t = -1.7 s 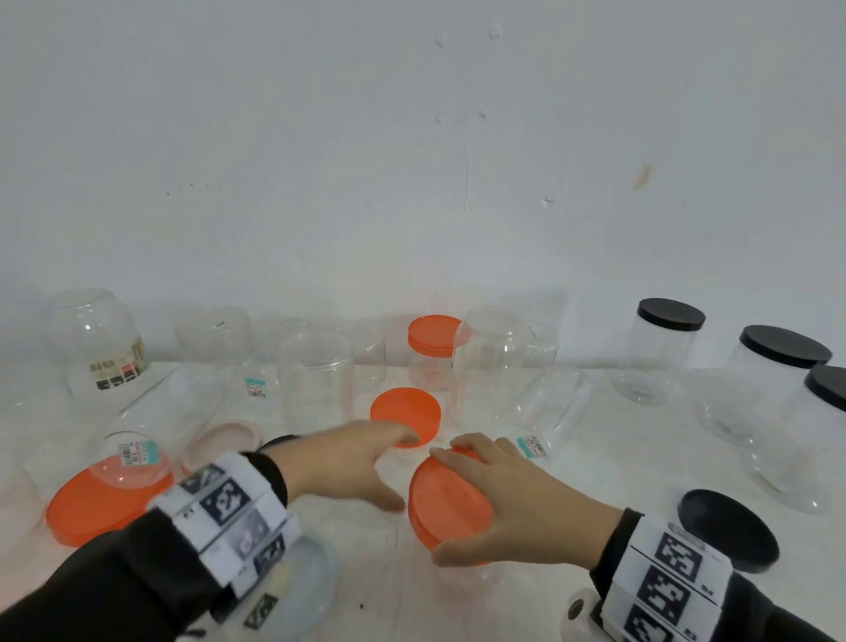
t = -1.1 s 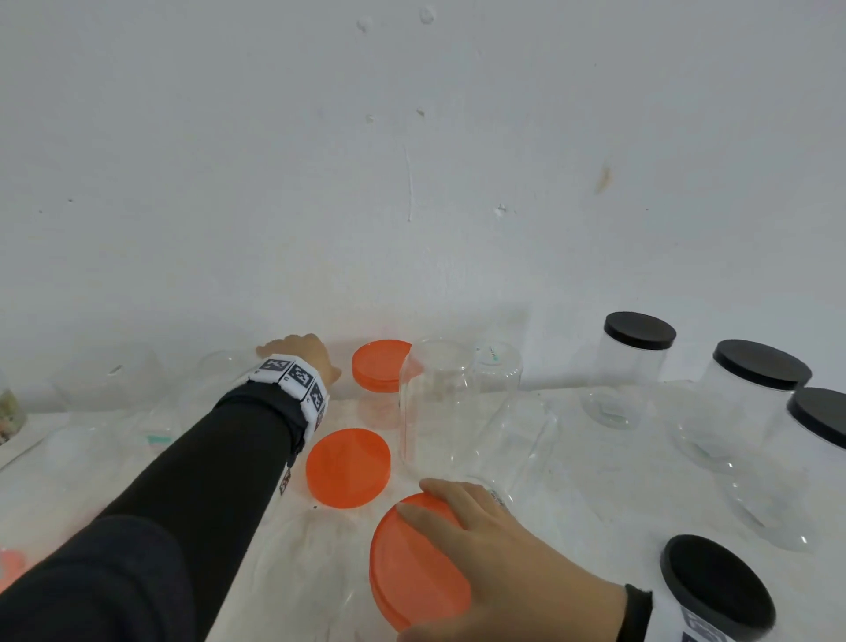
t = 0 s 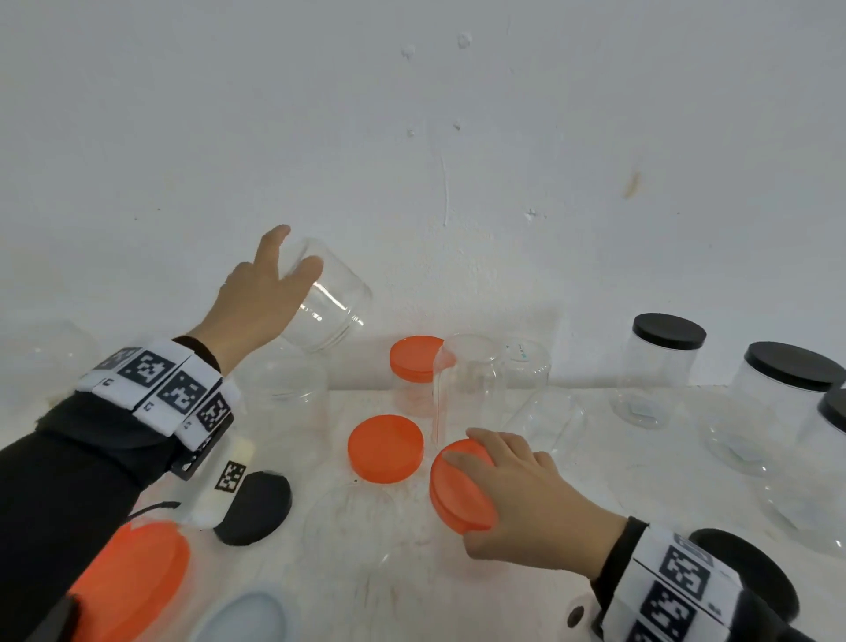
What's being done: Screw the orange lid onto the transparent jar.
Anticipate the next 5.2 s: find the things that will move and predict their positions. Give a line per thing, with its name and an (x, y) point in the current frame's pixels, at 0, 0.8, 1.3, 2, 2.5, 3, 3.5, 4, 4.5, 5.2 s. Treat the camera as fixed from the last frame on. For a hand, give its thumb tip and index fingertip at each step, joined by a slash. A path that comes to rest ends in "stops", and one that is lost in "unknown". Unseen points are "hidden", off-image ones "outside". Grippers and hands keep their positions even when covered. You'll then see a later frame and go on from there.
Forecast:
clear jar with orange lid on: (467, 504) (435, 550) stops
short transparent jar: (321, 297) (151, 479) (158, 523) (232, 601) outside outside outside outside outside outside
orange lid: (385, 447) (369, 442) (373, 444) (361, 407) (384, 462) (417, 559) (400, 618) (396, 622) (402, 635) (406, 629)
left hand: (312, 255)/(288, 227) (117, 451)/(131, 415) (144, 565)/(137, 472) outside/(239, 540) outside/(340, 537) outside/(388, 613) outside/(382, 569) outside/(381, 567) outside/(382, 579) outside/(390, 556)
right hand: (464, 539)/(436, 453) (348, 455)/(380, 422) (352, 476)/(397, 421) (327, 441)/(404, 372) (339, 518)/(419, 405) outside/(411, 467) outside/(360, 520) outside/(382, 533) outside/(343, 557) outside/(372, 529)

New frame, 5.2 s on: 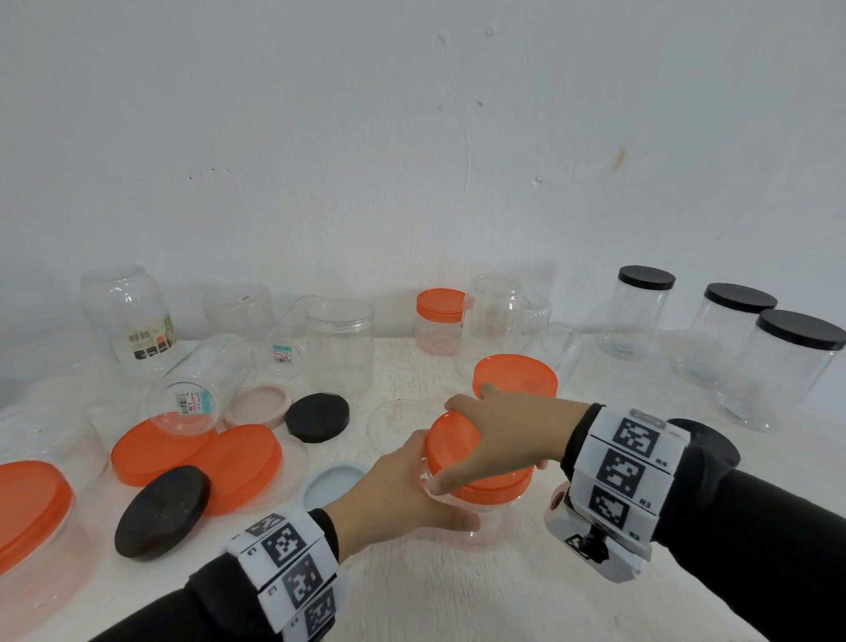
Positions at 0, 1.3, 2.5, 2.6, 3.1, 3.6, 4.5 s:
right hand: (428, 494)/(437, 409) (442, 506)/(432, 411) (460, 505)/(420, 419) (455, 505)/(419, 426) (465, 510)/(425, 425) (454, 503)/(424, 423) (476, 513)/(416, 429)

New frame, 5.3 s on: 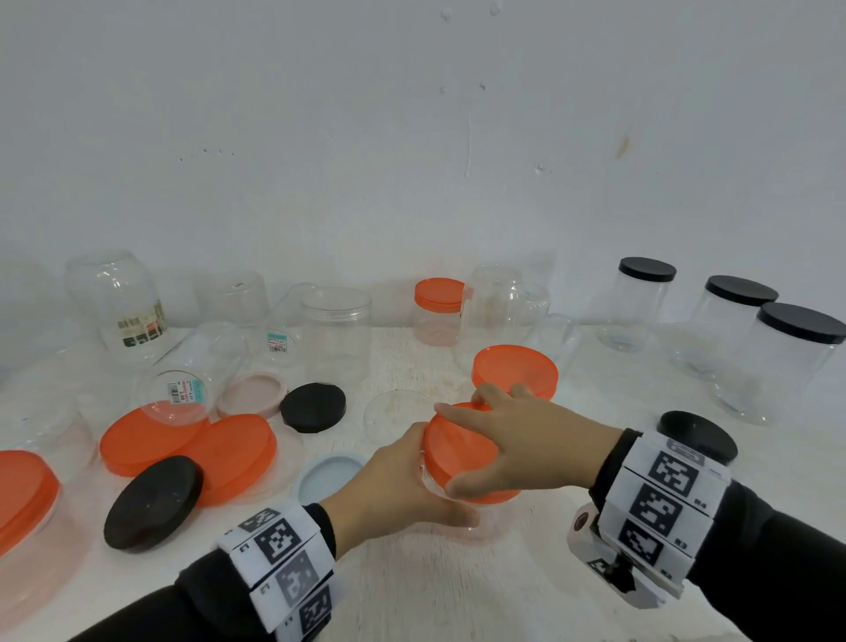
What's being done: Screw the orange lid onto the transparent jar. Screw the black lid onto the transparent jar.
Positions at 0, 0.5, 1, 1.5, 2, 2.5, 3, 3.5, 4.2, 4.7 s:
short transparent jar: (469, 500) (470, 499) (476, 499) (422, 357) (428, 342) (425, 349) (419, 353) stops
orange lid: (473, 453) (475, 454) (478, 464) (415, 320) stops
tall transparent jar: (553, 343) (553, 343) (553, 343) (553, 343) (553, 343) (595, 338) (640, 280) (596, 290) (453, 359) (411, 409)
black lid: (312, 406) (312, 406) (312, 406) (312, 406) (315, 406) (317, 405) (320, 404) (322, 403) (324, 371) (310, 352)
left hand: (483, 520)/(453, 424) (484, 522)/(454, 423) (474, 528)/(467, 417) (424, 373)/(418, 315) (447, 346)/(395, 319) (430, 356)/(385, 321) (338, 406)/(303, 380) (338, 421)/(305, 391) (345, 357)/(299, 366) (319, 323)/(304, 358)
right hand: (444, 490)/(431, 401) (436, 483)/(437, 399) (534, 349)/(521, 335) (569, 375)/(512, 341) (566, 402)/(532, 347) (587, 374)/(572, 299) (623, 309)/(638, 225) (620, 272)/(599, 207) (471, 374)/(487, 319) (445, 408)/(469, 406)

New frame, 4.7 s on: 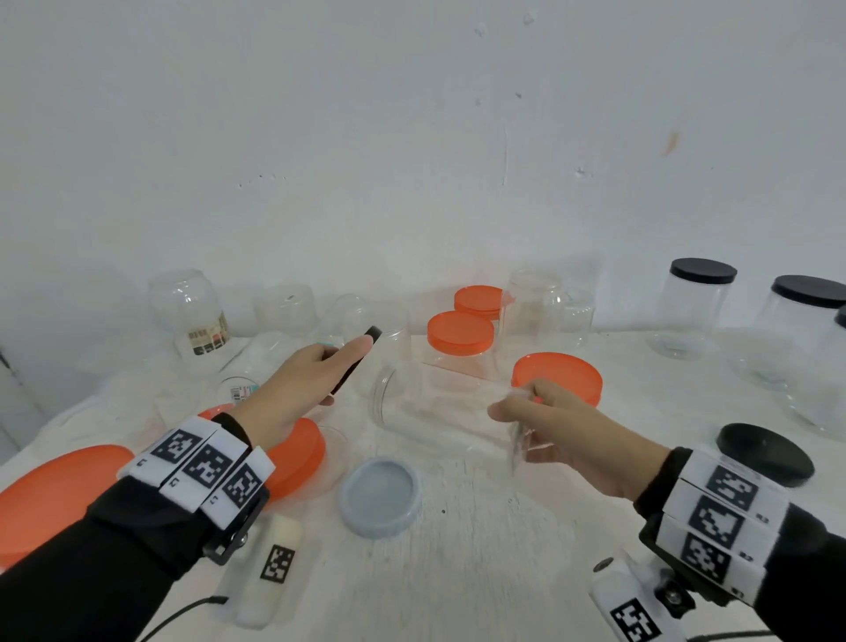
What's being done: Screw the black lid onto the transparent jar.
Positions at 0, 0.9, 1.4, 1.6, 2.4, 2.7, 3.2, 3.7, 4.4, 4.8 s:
tall transparent jar: (449, 416) (462, 433) (482, 444) stops
black lid: (354, 360) (417, 339) (477, 370) (488, 370) (485, 380) stops
left hand: (363, 333)/(349, 366) (426, 336)/(400, 325) (508, 398)/(483, 372) (518, 405)/(487, 353) (497, 450)/(467, 365) (497, 450)/(470, 371) stops
right hand: (483, 415)/(508, 414) (472, 509)/(480, 427) (476, 466)/(487, 375) (476, 464)/(486, 372) (499, 428)/(484, 329) (455, 409)/(447, 364) (470, 419)/(437, 361) (505, 412)/(432, 376) (470, 414)/(434, 358) (443, 412)/(454, 369)

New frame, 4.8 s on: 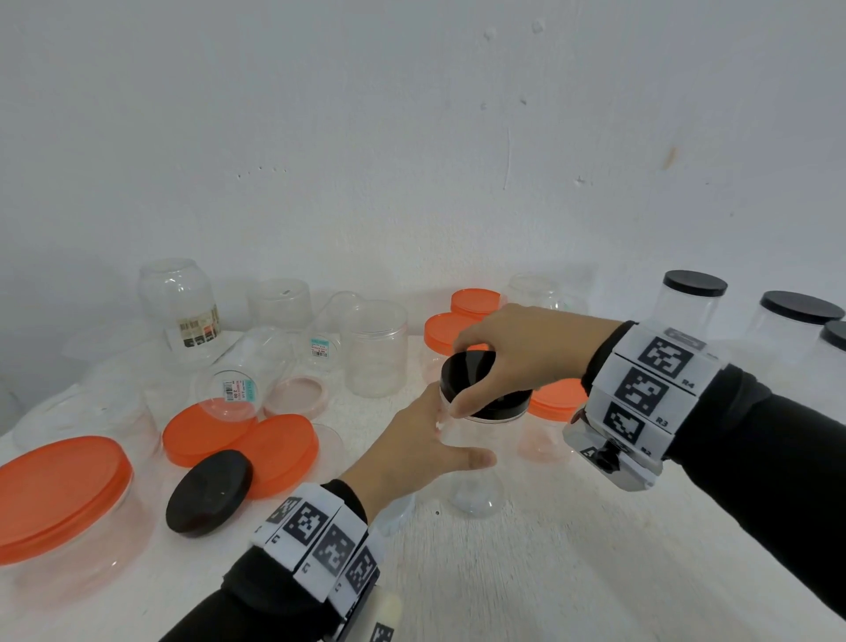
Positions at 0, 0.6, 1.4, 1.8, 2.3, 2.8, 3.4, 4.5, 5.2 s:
right hand: (445, 413)/(455, 369) (485, 416)/(428, 368) (485, 420)/(428, 372) (459, 416)/(430, 365) (490, 423)/(430, 385) (500, 426)/(433, 387) (472, 424)/(426, 376) (489, 427)/(434, 358) (471, 422)/(442, 367)

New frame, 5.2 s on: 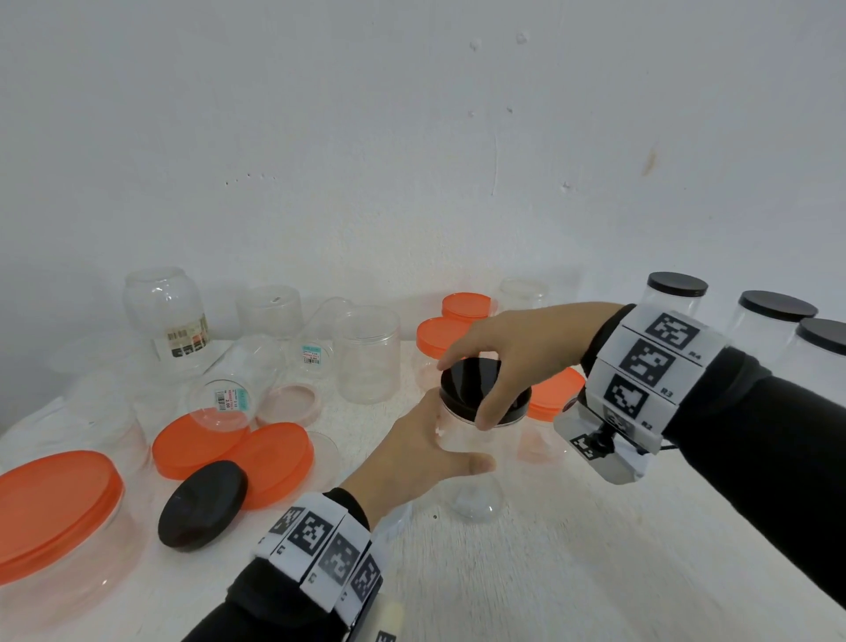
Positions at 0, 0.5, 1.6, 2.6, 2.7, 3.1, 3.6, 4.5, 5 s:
right hand: (468, 425)/(437, 371) (471, 427)/(430, 374) (457, 421)/(438, 375) (471, 429)/(428, 374) (457, 424)/(437, 373) (474, 429)/(435, 372) (465, 427)/(437, 369) (456, 422)/(433, 365) (448, 415)/(440, 364)

